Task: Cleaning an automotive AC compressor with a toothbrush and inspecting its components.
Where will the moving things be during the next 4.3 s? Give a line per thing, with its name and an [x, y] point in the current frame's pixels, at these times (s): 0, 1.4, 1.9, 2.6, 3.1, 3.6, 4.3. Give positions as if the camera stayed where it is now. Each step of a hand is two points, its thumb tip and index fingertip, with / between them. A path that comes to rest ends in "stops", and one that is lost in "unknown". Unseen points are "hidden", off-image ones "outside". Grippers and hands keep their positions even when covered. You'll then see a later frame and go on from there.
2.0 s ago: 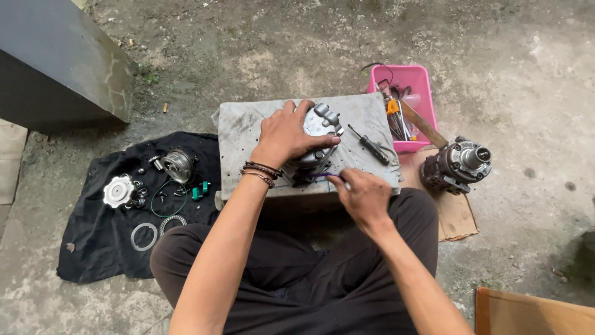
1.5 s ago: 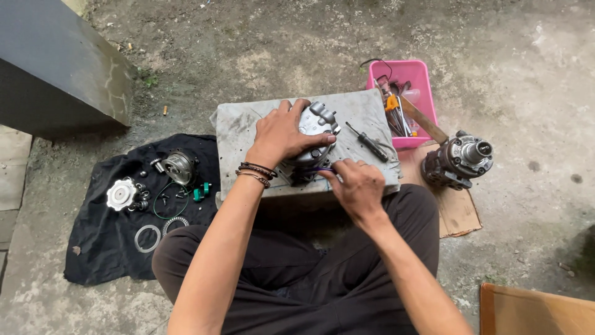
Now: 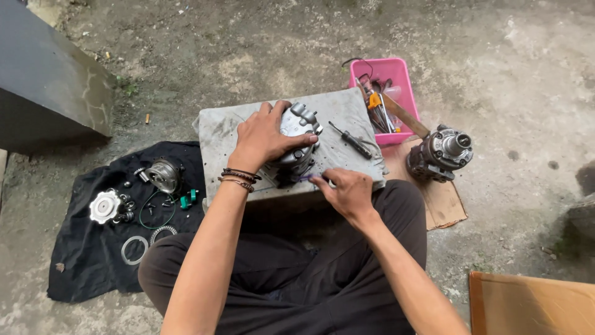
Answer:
silver AC compressor body: [294, 144] [295, 143] [294, 143] [287, 144] [286, 146] [280, 127] [283, 145]
purple toothbrush: [311, 178] [314, 170] [329, 165] [349, 178] [329, 133] [328, 91] [289, 86]
left hand: [315, 139]/[289, 108] [316, 139]/[290, 108] [316, 139]/[289, 108] [286, 185]/[259, 124] [254, 115]/[274, 105] [225, 115]/[254, 92] [218, 172]/[250, 135]
right hand: [312, 178]/[326, 182] [313, 175]/[329, 178] [336, 166]/[350, 169] [356, 190]/[350, 204] [303, 151]/[318, 161] [300, 121]/[318, 121] [290, 115]/[297, 110]

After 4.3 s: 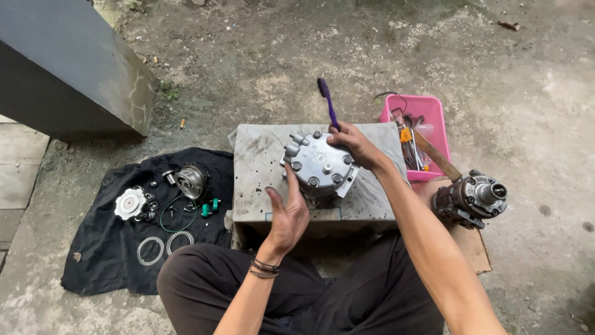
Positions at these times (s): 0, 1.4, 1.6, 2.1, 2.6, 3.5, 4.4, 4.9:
purple toothbrush: [331, 110] [335, 206] [328, 208] [323, 209] [308, 206] [323, 215] [337, 219] [340, 209]
left hand: [267, 186]/[294, 153] [334, 146]/[330, 126] [333, 146]/[329, 128] [334, 145]/[328, 128] [335, 146]/[329, 128] [303, 130]/[316, 119] [298, 140]/[311, 132] [298, 141]/[311, 133]
right hand: [328, 137]/[335, 133] [334, 212]/[324, 221] [328, 216]/[316, 225] [323, 214]/[315, 230] [310, 210]/[295, 224] [329, 232]/[319, 243] [344, 227]/[340, 238] [342, 222]/[332, 242]

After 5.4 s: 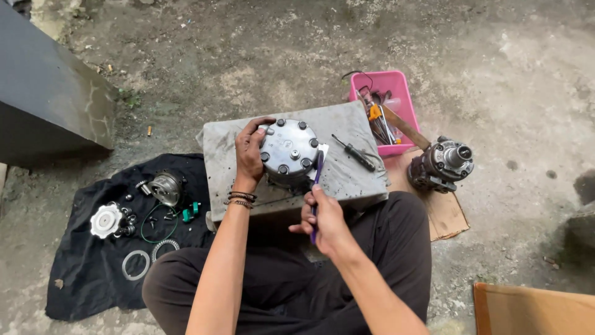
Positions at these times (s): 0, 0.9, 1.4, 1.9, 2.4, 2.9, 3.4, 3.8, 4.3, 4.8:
silver AC compressor body: [290, 153] [286, 151] [287, 149] [289, 152] [288, 152] [291, 164] [297, 164] [298, 162] [314, 164] [314, 164]
purple toothbrush: [317, 181] [315, 193] [316, 205] [360, 198] [333, 155] [329, 174] [333, 157] [337, 159] [342, 183] [341, 193]
left hand: [263, 132]/[275, 122] [259, 130]/[272, 120] [258, 129]/[272, 120] [262, 132]/[272, 121] [252, 135]/[266, 122] [258, 120]/[270, 135] [298, 168]/[278, 127] [269, 151]/[277, 123] [318, 177]/[284, 151] [322, 186]/[290, 149]
right hand: [318, 185]/[314, 201] [319, 201]/[321, 230] [322, 216]/[331, 239] [364, 207]/[361, 225] [318, 163]/[322, 171] [326, 165]/[327, 173] [317, 166]/[313, 177] [330, 166]/[324, 174] [335, 180]/[329, 187] [333, 189]/[330, 188]

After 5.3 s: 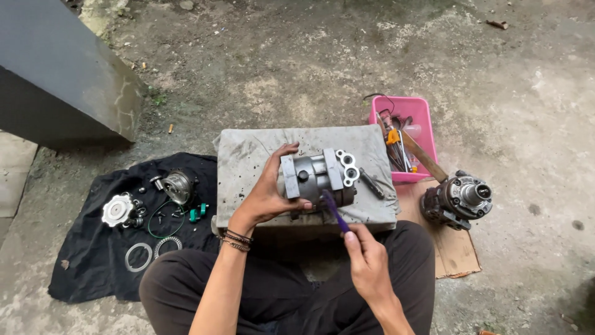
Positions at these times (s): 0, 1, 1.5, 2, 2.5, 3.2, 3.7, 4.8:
purple toothbrush: [341, 222] [305, 197] [301, 230] [312, 221] [320, 220] [323, 217] [310, 214] [311, 215]
left hand: [309, 210]/[297, 148] [294, 169]/[293, 141] [290, 177]/[291, 146] [292, 170]/[296, 152] [291, 171]/[296, 154] [294, 171]/[300, 159] stops
right hand: [348, 236]/[340, 234] [309, 210]/[307, 236] [306, 245]/[307, 270] [321, 227]/[319, 242] [329, 225]/[344, 248] [332, 224]/[354, 245] [315, 220]/[331, 241] [318, 224]/[334, 247]

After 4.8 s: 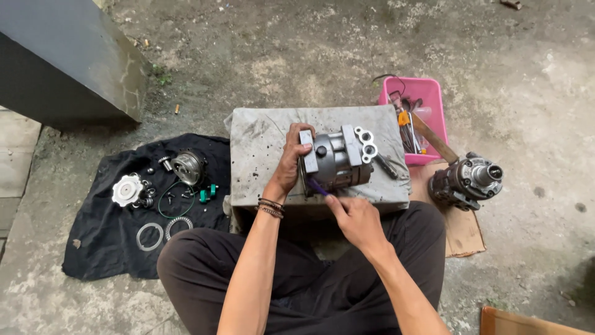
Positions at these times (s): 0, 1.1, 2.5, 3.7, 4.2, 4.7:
purple toothbrush: [322, 191] [324, 199] [337, 176] [342, 164] [347, 176] [350, 193]
right hand: [329, 199]/[344, 222] [329, 206]/[335, 234] [346, 189]/[356, 219] [345, 174]/[350, 214] [351, 189]/[357, 225] [355, 204]/[362, 239]

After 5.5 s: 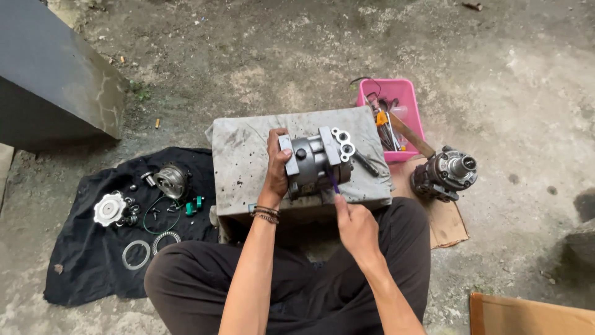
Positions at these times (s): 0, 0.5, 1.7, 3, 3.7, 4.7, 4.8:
purple toothbrush: [335, 186] [328, 179] [344, 183] [330, 172] [324, 168] [326, 174] [324, 163]
right hand: [339, 197]/[345, 230] [333, 191]/[339, 226] [355, 190]/[371, 218] [338, 180]/[341, 209] [331, 179]/[333, 215] [336, 183]/[339, 221] [332, 173]/[335, 209]

